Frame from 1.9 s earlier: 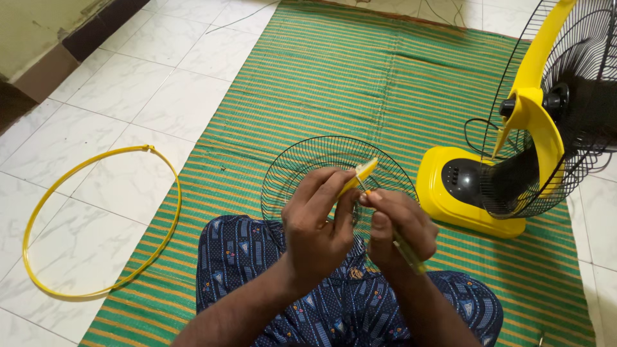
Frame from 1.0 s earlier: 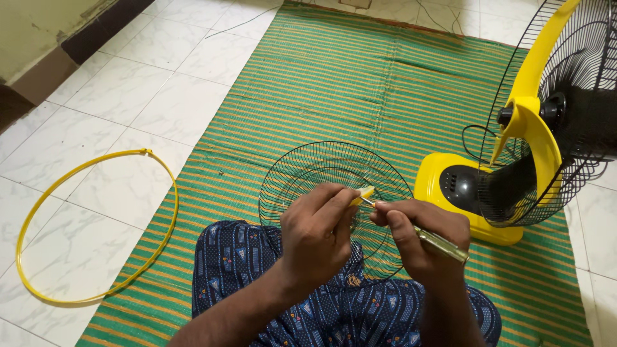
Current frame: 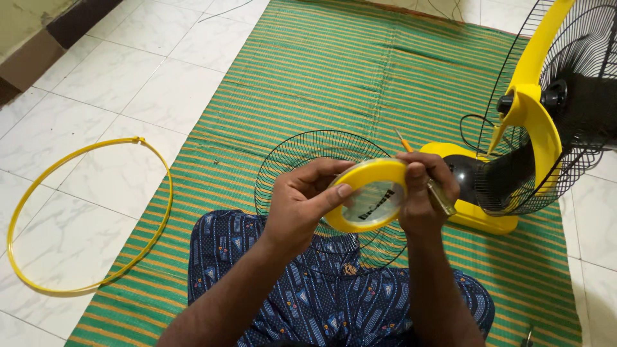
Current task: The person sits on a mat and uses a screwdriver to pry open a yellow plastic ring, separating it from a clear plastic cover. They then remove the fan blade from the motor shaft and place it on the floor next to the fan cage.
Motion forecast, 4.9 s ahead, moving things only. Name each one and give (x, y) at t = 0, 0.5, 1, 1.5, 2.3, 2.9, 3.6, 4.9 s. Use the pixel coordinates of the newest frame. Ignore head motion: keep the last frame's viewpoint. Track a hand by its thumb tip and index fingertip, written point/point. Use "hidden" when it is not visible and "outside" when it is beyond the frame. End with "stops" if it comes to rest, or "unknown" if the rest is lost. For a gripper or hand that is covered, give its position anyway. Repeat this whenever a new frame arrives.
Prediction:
yellow-rimmed round fan cap with clear cover: (367, 196) (360, 193) (356, 192) (352, 190) (344, 179) (352, 187) (363, 184) (353, 181)
screwdriver with translucent yellow-green handle: (429, 181) (418, 221) (416, 220) (401, 225) (384, 218) (417, 200) (423, 174) (398, 230)
left hand: (347, 188)/(351, 165) (348, 187)/(357, 166) (348, 189)/(357, 172) (354, 188)/(358, 169) (338, 182)/(338, 165) (347, 192)/(350, 180) (345, 183)/(349, 161) (352, 186)/(357, 168)
right hand: (416, 165)/(404, 158) (397, 203)/(400, 183) (396, 195)/(390, 184) (377, 196)/(374, 189) (362, 194)/(358, 182) (394, 189)/(378, 187) (410, 156)/(400, 147) (371, 199)/(374, 193)

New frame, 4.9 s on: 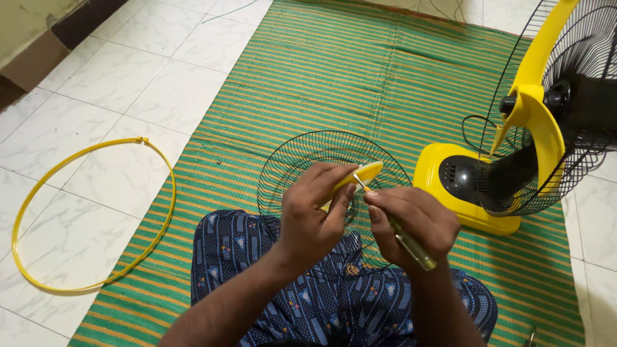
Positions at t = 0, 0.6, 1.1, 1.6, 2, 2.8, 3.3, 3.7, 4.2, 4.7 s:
yellow-rimmed round fan cap with clear cover: (353, 180) (358, 167) (355, 164) (350, 175) (359, 182) (368, 188) (354, 190) (350, 187) (347, 178) (345, 180)
screwdriver with translucent yellow-green handle: (397, 229) (385, 238) (377, 237) (390, 224) (411, 223) (428, 176) (430, 223) (406, 214) (387, 225) (396, 220)
right hand: (371, 198)/(373, 192) (368, 215)/(373, 205) (361, 206)/(364, 199) (363, 196)/(362, 187) (383, 202)/(381, 193) (414, 162)/(403, 154) (408, 203)/(399, 176) (382, 189)/(378, 176) (367, 193)/(365, 181) (372, 189)/(368, 179)

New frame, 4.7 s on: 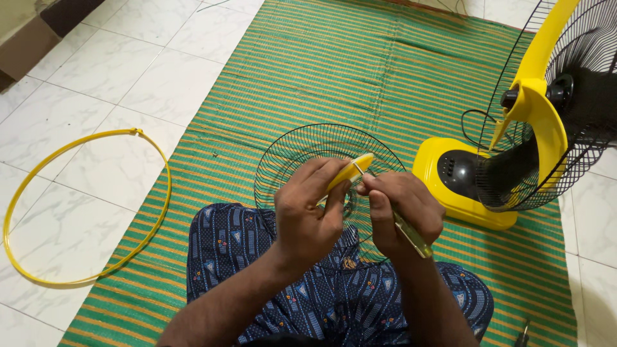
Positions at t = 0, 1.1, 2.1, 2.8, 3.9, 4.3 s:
yellow-rimmed round fan cap with clear cover: (346, 175) (360, 184) (355, 182) (352, 185) (350, 178) (349, 181)
screwdriver with translucent yellow-green handle: (397, 217) (423, 174) (416, 213) (403, 219) (395, 215) (402, 211)
left hand: (345, 177)/(348, 159) (342, 186)/(337, 164) (343, 182)/(350, 155) (351, 189)/(357, 161) stops
right hand: (374, 185)/(369, 175) (419, 157)/(395, 150) (396, 188)/(394, 178) (380, 189)/(379, 182) (371, 188)/(367, 175) (378, 188)/(371, 179)

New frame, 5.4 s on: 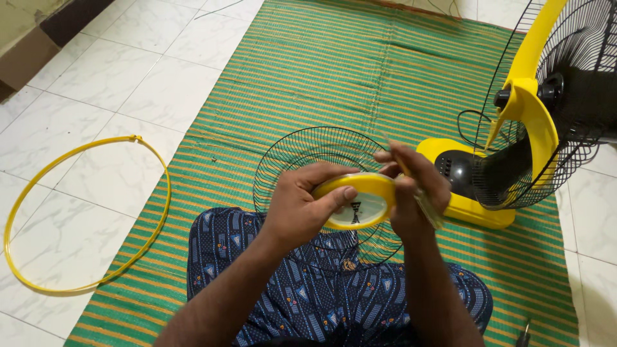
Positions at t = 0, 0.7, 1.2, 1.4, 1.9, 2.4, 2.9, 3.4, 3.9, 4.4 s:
yellow-rimmed round fan cap with clear cover: (355, 200) (344, 189) (336, 181) (334, 181) (339, 189) (338, 195) (304, 169) (332, 171) (327, 158) (342, 162)
screwdriver with translucent yellow-green handle: (416, 189) (398, 221) (366, 230) (367, 229) (385, 218) (407, 178) (349, 170) (352, 194) (354, 187) hidden
left hand: (355, 191)/(358, 171) (343, 189)/(353, 160) (336, 178)/(340, 162) (332, 180)/(335, 163) (339, 189)/(341, 173) (337, 197)/(342, 183) (292, 167)/(294, 151) (325, 189)/(327, 174) (322, 185)/(320, 173) (339, 196)/(338, 175)
right hand: (402, 175)/(394, 148) (373, 189)/(370, 178) (345, 190)/(346, 179) (345, 188)/(346, 179) (355, 186)/(352, 181) (391, 163)/(378, 185) (341, 185)/(355, 186) (352, 202)/(366, 206) (347, 155)/(347, 134) (341, 182)/(359, 120)

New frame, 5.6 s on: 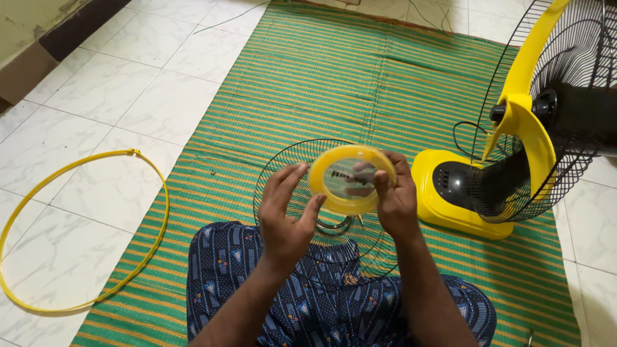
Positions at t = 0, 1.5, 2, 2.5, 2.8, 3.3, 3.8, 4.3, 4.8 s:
yellow-rimmed round fan cap with clear cover: (352, 179) (329, 203) (332, 206) (333, 208) (331, 201) (342, 205) (332, 207) (345, 196) (342, 201)
left hand: (321, 195)/(306, 168) (325, 191)/(323, 181) (329, 192)/(328, 177) (328, 191)/(325, 177) (314, 185)/(309, 165) (319, 191)/(322, 176) (320, 188)/(317, 183) (320, 190)/(313, 178) (320, 188)/(315, 177)
right hand: (379, 173)/(372, 155) (336, 193)/(345, 184) (341, 196)/(349, 183) (337, 192)/(348, 180) (355, 181)/(355, 168) (353, 190)/(348, 171) (344, 191)/(344, 176) (365, 183)/(362, 169) (359, 185)/(353, 170)

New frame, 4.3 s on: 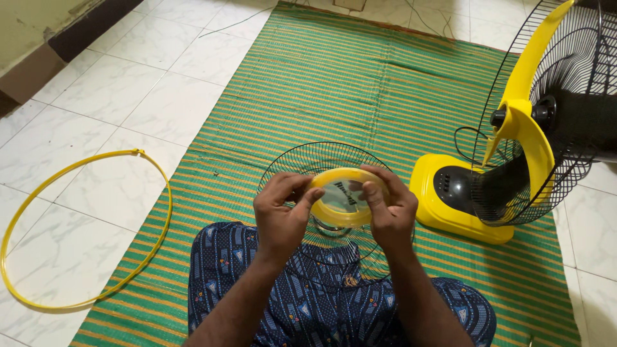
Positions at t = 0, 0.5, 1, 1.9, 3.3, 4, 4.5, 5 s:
yellow-rimmed round fan cap with clear cover: (346, 197) (343, 201) (336, 206) (356, 188) (335, 215) (345, 214) (341, 219) (341, 219)
left hand: (321, 190)/(315, 178) (321, 189)/(316, 178) (325, 188)/(321, 178) (319, 191)/(319, 173) (330, 202)/(335, 185) (339, 202)/(343, 189) (331, 207)/(341, 188) (333, 205)/(336, 193)
right hand: (366, 183)/(363, 169) (360, 185)/(355, 171) (351, 191)/(345, 176) (388, 172)/(379, 156) (345, 197)/(349, 181) (347, 197)/(354, 193) (345, 196)/(351, 194) (344, 205)/(347, 189)

